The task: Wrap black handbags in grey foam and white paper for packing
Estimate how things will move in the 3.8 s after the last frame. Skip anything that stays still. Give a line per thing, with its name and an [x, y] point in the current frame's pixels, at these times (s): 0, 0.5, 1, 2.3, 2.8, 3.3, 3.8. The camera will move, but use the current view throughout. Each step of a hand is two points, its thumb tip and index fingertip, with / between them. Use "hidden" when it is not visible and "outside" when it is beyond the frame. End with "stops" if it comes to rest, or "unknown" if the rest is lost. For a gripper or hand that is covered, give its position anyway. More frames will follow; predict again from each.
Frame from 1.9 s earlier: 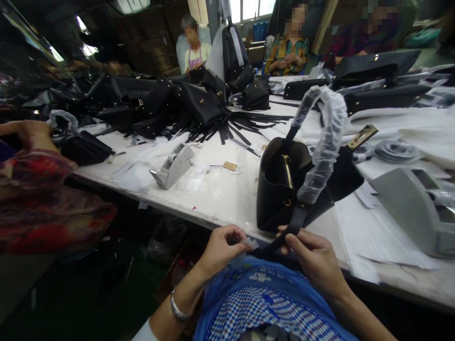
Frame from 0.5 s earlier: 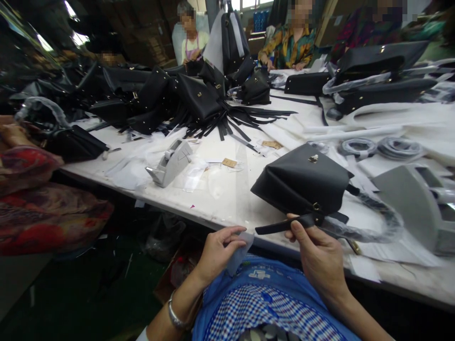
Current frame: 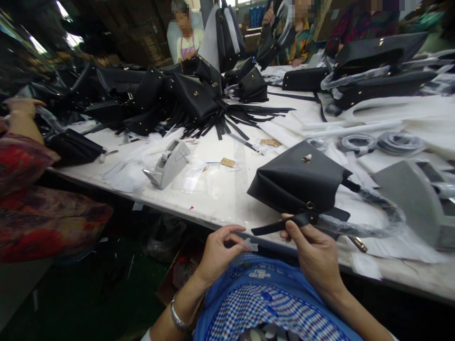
black handbag with wrapped handle: [300, 182] [298, 181] [298, 183] [303, 195] [295, 191] [294, 195] [291, 194]
small translucent plastic sleeve: [244, 249] [241, 244] [243, 248] [274, 232] [273, 231] [277, 239] [269, 240]
left hand: [249, 246]/[245, 231] [249, 244]/[244, 224] [251, 242]/[247, 225] [278, 223]/[277, 223] [271, 231]/[270, 230] [267, 249]/[277, 243] [264, 243]/[269, 238]
right hand: [286, 225]/[282, 216] [283, 227]/[278, 220] [278, 229]/[276, 241] [283, 239]/[278, 237] [283, 232]/[277, 234] [290, 240]/[277, 242] [279, 241]/[271, 244]

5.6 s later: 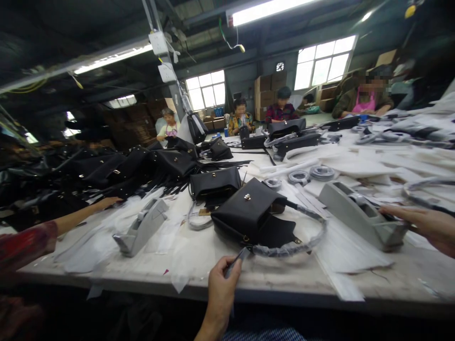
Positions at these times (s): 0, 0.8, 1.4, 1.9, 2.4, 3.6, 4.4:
black handbag with wrapped handle: [247, 213] [242, 214] [246, 217] [246, 218] [247, 220] [246, 232] [243, 225]
small translucent plastic sleeve: [238, 260] [235, 262] [232, 271] [234, 276] [236, 283] [248, 302] [241, 293]
left hand: [241, 259]/[241, 261] [241, 265]/[237, 265] [239, 269]/[240, 271] [236, 266]/[239, 277] [237, 268]/[234, 284] [244, 297]/[245, 328] [243, 301]/[248, 320]
right hand: [380, 197]/[379, 209] [392, 252]/[390, 255] [239, 263]/[241, 277] [238, 266]/[239, 282] [237, 279]/[234, 281] [258, 310]/[258, 326] [231, 292]/[230, 287]

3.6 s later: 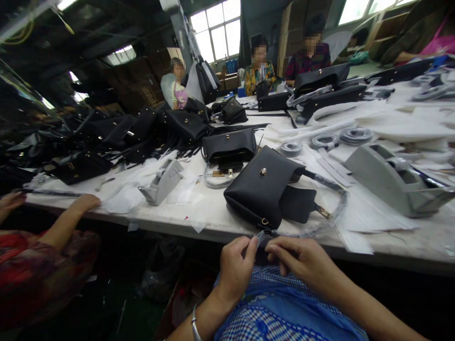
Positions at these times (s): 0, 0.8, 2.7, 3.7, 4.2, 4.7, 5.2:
black handbag with wrapped handle: [263, 189] [260, 183] hidden [291, 193] [297, 193] [299, 191] [291, 192]
left hand: [257, 240]/[257, 260] [256, 243]/[258, 256] [235, 227]/[242, 225] [285, 229]/[257, 192] [289, 235]/[264, 196] [272, 196]/[276, 192] [196, 213]/[192, 208]
right hand: [270, 249]/[269, 260] [246, 235]/[245, 232] unknown

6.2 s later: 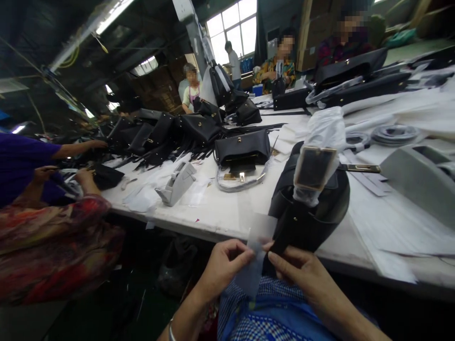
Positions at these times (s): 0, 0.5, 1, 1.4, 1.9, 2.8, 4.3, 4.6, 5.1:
small translucent plastic sleeve: [256, 252] [250, 255] [242, 277] [245, 289] [273, 248] [277, 234] [280, 229] [277, 233] [277, 231]
left hand: [253, 251]/[250, 257] [258, 243]/[255, 239] [249, 276]/[245, 270] [255, 271]/[253, 265] [275, 229]/[276, 229] [279, 233]/[278, 227] [283, 236]/[278, 235] [278, 240]/[268, 232] [277, 240]/[266, 230]
right hand: [269, 253]/[262, 251] [273, 259]/[264, 255] [274, 255]/[273, 265] [268, 253]/[272, 269] [292, 240]/[288, 260] [286, 221]/[289, 243] [282, 223]/[285, 242] [381, 212]/[371, 226] outside

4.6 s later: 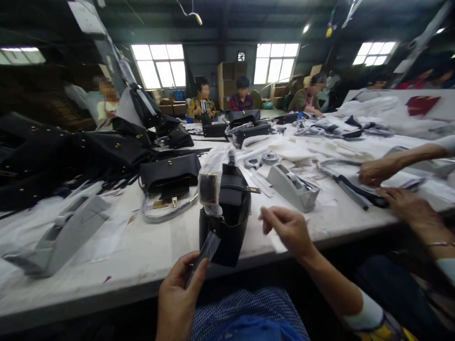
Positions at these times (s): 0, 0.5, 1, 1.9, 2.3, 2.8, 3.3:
left hand: [206, 260]/[200, 254] [206, 260]/[198, 254] [206, 260]/[198, 254] [204, 265]/[205, 259] [203, 265]/[206, 268] [207, 265]/[212, 279] [208, 269]/[213, 283]
right hand: [262, 210]/[261, 221] [304, 178]/[303, 184] [313, 196]/[316, 199] [205, 254]/[208, 268] [211, 262]/[206, 266] [208, 259]/[202, 258] [200, 267]/[196, 265]

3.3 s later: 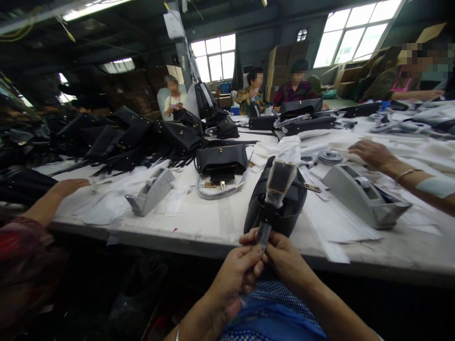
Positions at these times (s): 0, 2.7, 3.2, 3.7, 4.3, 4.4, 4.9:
black handbag with wrapped handle: [276, 201] [285, 175] [285, 175] [269, 203] [267, 202] [263, 199] [265, 220]
left hand: [262, 245]/[263, 259] [245, 82]/[241, 87] [250, 88]/[247, 92] [264, 233]/[241, 200] [263, 212]/[238, 197] [254, 206]/[237, 196] [230, 207]/[225, 199]

